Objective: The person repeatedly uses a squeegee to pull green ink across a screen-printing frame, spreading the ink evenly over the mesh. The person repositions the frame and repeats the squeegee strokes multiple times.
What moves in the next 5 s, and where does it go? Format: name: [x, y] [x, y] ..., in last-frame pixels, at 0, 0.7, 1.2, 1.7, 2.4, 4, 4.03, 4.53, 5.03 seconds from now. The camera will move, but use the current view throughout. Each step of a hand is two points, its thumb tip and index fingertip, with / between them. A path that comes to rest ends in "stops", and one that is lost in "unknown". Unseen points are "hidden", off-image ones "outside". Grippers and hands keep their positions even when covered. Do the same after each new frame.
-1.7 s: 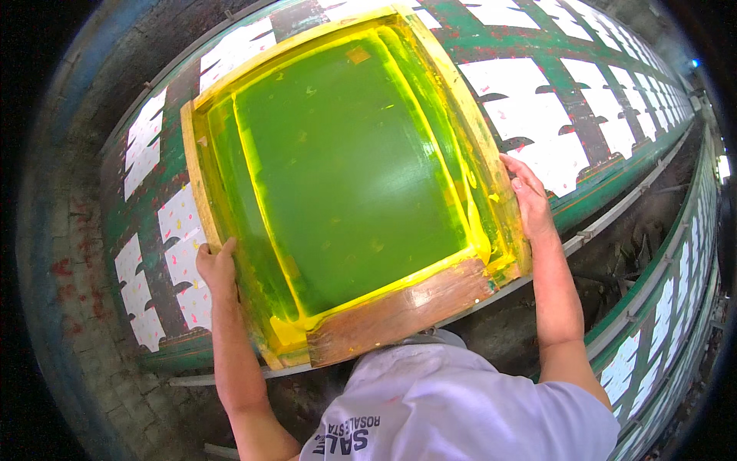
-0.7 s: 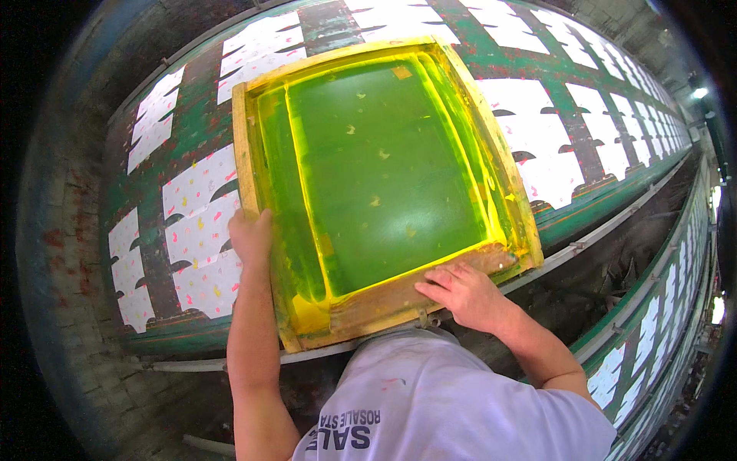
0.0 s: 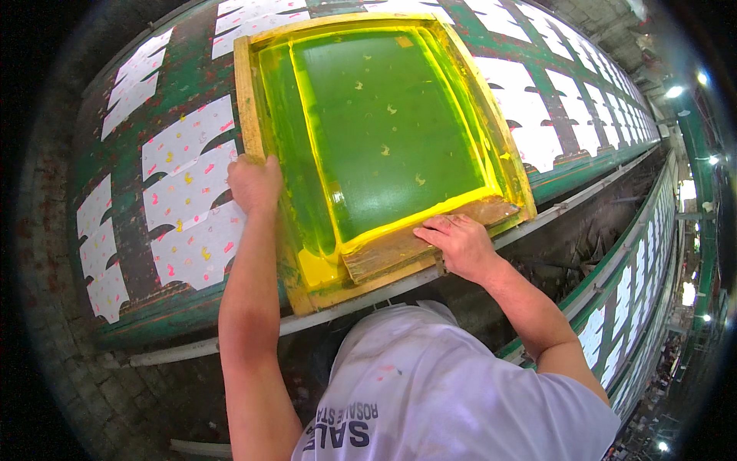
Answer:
wooden screen-printing frame with green mesh: [378, 148] [378, 148] [378, 148] [378, 148] [378, 148] [380, 147] [381, 148] [370, 136] [437, 112]
wooden squeegee: [431, 239] [371, 57] [359, 29] [387, 100] [430, 234] [427, 251] [427, 252] [421, 247] [490, 209]
left hand: [270, 160]/[252, 164] [256, 157]/[245, 175] [253, 163]/[242, 180] [255, 155]/[240, 170] [260, 154]/[241, 161] [239, 175]/[222, 185] [239, 176]/[222, 186] [229, 163]/[215, 169] [313, 123]/[300, 125]
right hand: [440, 241]/[421, 231] [371, 60]/[352, 55] [364, 28]/[349, 21] [389, 101]/[380, 96] [419, 257]/[415, 229] [492, 151]/[500, 127] [492, 148]/[499, 124] [491, 139]/[491, 115] [542, 121]/[539, 104]

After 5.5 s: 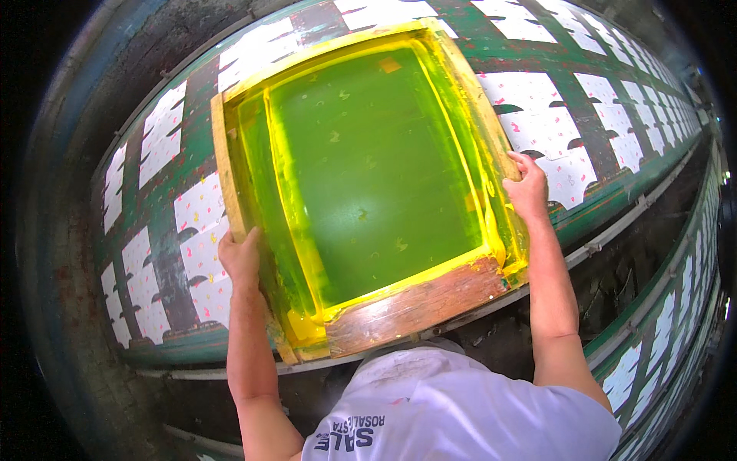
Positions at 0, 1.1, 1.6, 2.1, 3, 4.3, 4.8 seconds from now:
wooden screen-printing frame with green mesh: [366, 184] [381, 192] [381, 192] [381, 192] [381, 192] [380, 178] [379, 180]
wooden squeegee: [417, 307] [423, 292] [421, 299] [373, 150] [354, 85] [430, 302] [418, 300]
left hand: [254, 229]/[247, 230] [272, 220]/[259, 224] [273, 216]/[261, 223] [262, 219]/[259, 227] [253, 225]/[253, 236] [259, 212]/[242, 230] [254, 217]/[241, 236]
right hand: [507, 179]/[508, 153] [427, 296]/[409, 288] [429, 302]/[410, 291] [380, 153]/[358, 149] [357, 76]/[341, 76] [465, 289]/[462, 264] [529, 184]/[520, 168]

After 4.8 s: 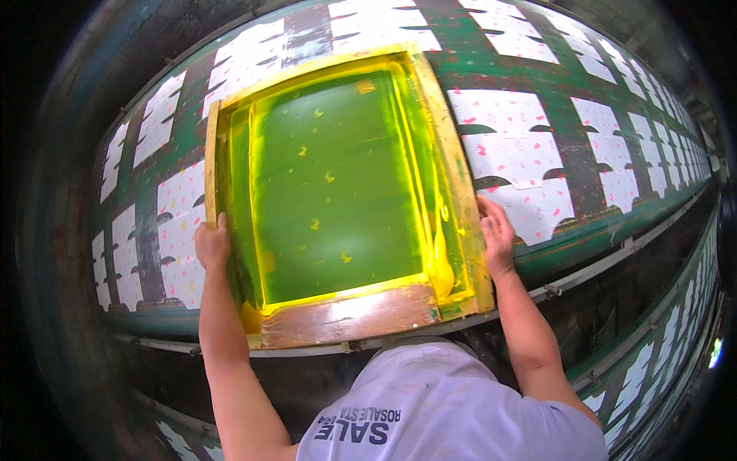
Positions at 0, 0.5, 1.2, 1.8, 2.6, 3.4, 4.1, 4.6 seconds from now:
wooden screen-printing frame with green mesh: [340, 194] [344, 192] [457, 175] [494, 173] stops
wooden squeegee: [350, 317] [350, 319] [490, 294] [536, 278] [544, 259] [519, 173] [477, 66] [500, 119]
left hand: [222, 215]/[211, 230] [225, 224]/[213, 231] [325, 194]/[310, 198] [384, 185]/[365, 187] [404, 177]/[381, 187] [416, 174]/[391, 181] [402, 180]/[383, 189] [397, 175]/[381, 186]
right hand: [484, 218]/[482, 198] [509, 213]/[495, 197] [581, 191]/[573, 176] [603, 197]/[599, 179] [553, 264]/[538, 256] [533, 177]/[514, 169] [488, 66]/[466, 59] [514, 117]/[488, 110]

